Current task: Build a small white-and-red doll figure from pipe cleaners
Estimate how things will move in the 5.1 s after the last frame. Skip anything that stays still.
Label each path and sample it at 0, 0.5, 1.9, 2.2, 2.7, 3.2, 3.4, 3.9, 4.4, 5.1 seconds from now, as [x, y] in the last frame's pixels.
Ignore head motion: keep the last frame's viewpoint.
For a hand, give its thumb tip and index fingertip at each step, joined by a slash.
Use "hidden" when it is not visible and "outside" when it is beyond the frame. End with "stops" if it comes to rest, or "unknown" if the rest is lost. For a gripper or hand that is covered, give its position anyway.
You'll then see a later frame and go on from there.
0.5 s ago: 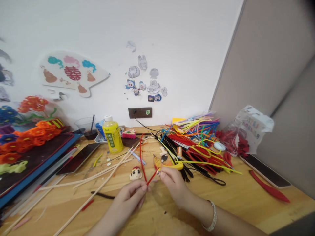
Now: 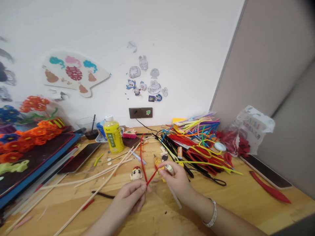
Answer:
long red pipe cleaner: [152, 178] [152, 181] [148, 190] [149, 189] [149, 190] [150, 189] [149, 189] [146, 193] [143, 197] [142, 199]
cream lighter: [169, 169] [168, 179] [163, 200] [164, 201] [164, 205] [162, 205] [163, 202] [161, 205] stops
left hand: [150, 183]/[149, 194] [150, 187]/[146, 200] [149, 190]/[152, 194] [149, 190]/[152, 194] [149, 191]/[151, 199] [149, 191]/[152, 198] [149, 190]/[152, 195] [150, 190]/[154, 190] stops
right hand: [160, 170]/[159, 170] [162, 174]/[159, 175] [157, 187]/[156, 187] [157, 186]/[157, 187] [157, 188]/[156, 189] [157, 186]/[157, 190] [157, 185]/[156, 187] [155, 188]/[153, 185] stops

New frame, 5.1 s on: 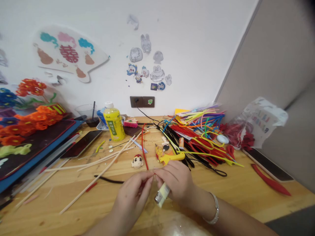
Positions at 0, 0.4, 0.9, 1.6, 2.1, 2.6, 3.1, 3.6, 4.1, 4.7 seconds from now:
long red pipe cleaner: [143, 186] [144, 184] [152, 169] [151, 169] [152, 170] [151, 172] [152, 171] [153, 172] [153, 174] [145, 179]
cream lighter: [162, 194] [162, 195] [167, 176] [162, 169] [162, 169] [163, 171] [164, 170] stops
left hand: [151, 179]/[154, 178] [152, 180]/[155, 179] [153, 171]/[151, 182] [154, 169]/[150, 181] [156, 170]/[150, 181] [156, 171]/[150, 181] [156, 171]/[150, 181] [156, 172]/[151, 185] [156, 174]/[152, 184] [153, 178]/[156, 181]
right hand: [157, 176]/[154, 175] [159, 176]/[155, 179] [157, 170]/[153, 169] [157, 171]/[159, 170] [160, 170]/[168, 176] [160, 172]/[168, 177] [159, 173]/[166, 178] [160, 169]/[168, 175] [158, 171]/[156, 170] [156, 175]/[157, 176]

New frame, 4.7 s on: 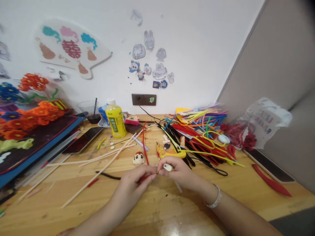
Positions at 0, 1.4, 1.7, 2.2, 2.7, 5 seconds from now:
long red pipe cleaner: [146, 176] [149, 179] [130, 163] [122, 154] [167, 129] [157, 102]
cream lighter: [168, 167] [166, 168] [153, 176] [152, 171] stops
scissors with red and yellow handles: hidden hidden hidden hidden [190, 131] [215, 124]
left hand: [154, 176]/[157, 178] [154, 180]/[159, 178] [141, 159]/[141, 160] [110, 128]/[110, 134] [161, 120]/[156, 122] [137, 99]/[135, 99]
right hand: [157, 172]/[159, 174] [157, 173]/[158, 174] [155, 173]/[156, 171] [186, 139]/[185, 138] [198, 140]/[198, 128] [217, 122]/[207, 124]

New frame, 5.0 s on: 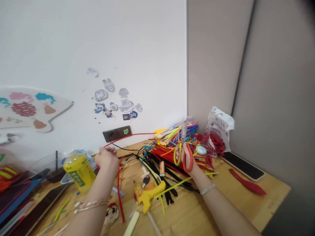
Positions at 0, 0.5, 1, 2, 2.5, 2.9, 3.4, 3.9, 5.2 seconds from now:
long red pipe cleaner: [129, 136] [144, 141] [152, 142] [156, 146] hidden hidden hidden hidden hidden
scissors with red and yellow handles: [184, 144] [174, 152] [163, 161] [164, 160] [165, 161] [165, 157] [167, 163] stops
short red pipe cleaner piece: hidden hidden hidden hidden hidden [148, 148] [143, 188] [137, 213] outside
left hand: [104, 141]/[104, 141] [135, 139]/[136, 137] [145, 138]/[146, 136] [152, 143]/[152, 140] unknown

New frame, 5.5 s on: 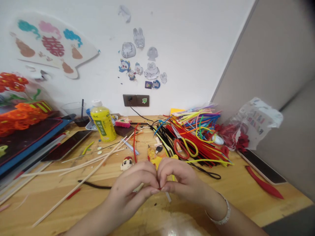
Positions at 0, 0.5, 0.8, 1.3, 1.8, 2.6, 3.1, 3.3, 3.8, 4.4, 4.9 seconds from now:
short red pipe cleaner piece: [160, 189] [161, 195] [160, 182] [159, 175] [155, 167] [154, 166] [154, 166] [154, 166] [153, 166] [147, 157] [137, 150]
left hand: [160, 189]/[161, 193] [161, 195]/[163, 200] [158, 178]/[158, 192] [156, 172]/[154, 185] [153, 168]/[154, 175] [151, 167]/[153, 167] [151, 166]/[154, 168] [151, 166]/[153, 168] [151, 167]/[153, 172] [144, 160]/[147, 162] [137, 153]/[138, 154]
right hand: [162, 192]/[163, 192] [165, 196]/[165, 201] [165, 185]/[163, 190] [160, 175]/[160, 177] [156, 168]/[155, 171] [156, 165]/[156, 169] [156, 165]/[155, 169] [156, 165]/[155, 169] [156, 165]/[155, 169] [172, 145]/[171, 143] [180, 144]/[179, 146]

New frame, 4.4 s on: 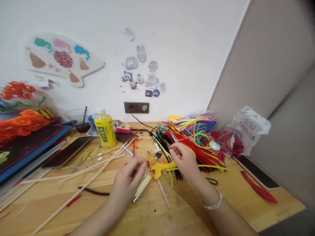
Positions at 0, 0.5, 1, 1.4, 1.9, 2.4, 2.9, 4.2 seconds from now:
cream lighter: [142, 188] [142, 188] [142, 188] [136, 196] [155, 160] [162, 166] [163, 165] [154, 167]
short red pipe cleaner piece: [148, 162] [139, 155] [137, 154] [124, 146] [143, 158] [152, 166] [153, 165] [148, 164]
left hand: [146, 165]/[148, 167] [139, 158]/[139, 160] [137, 156]/[138, 158] [124, 147]/[124, 150] [142, 161]/[143, 164] [151, 170]/[153, 174] [151, 168]/[152, 171] [147, 165]/[147, 169]
right hand: [172, 151]/[170, 149] [179, 150]/[178, 152] [169, 154]/[165, 153] [140, 205]/[134, 189] [156, 165]/[149, 158] [153, 166]/[154, 170] [153, 165]/[155, 169] [155, 165]/[153, 177]

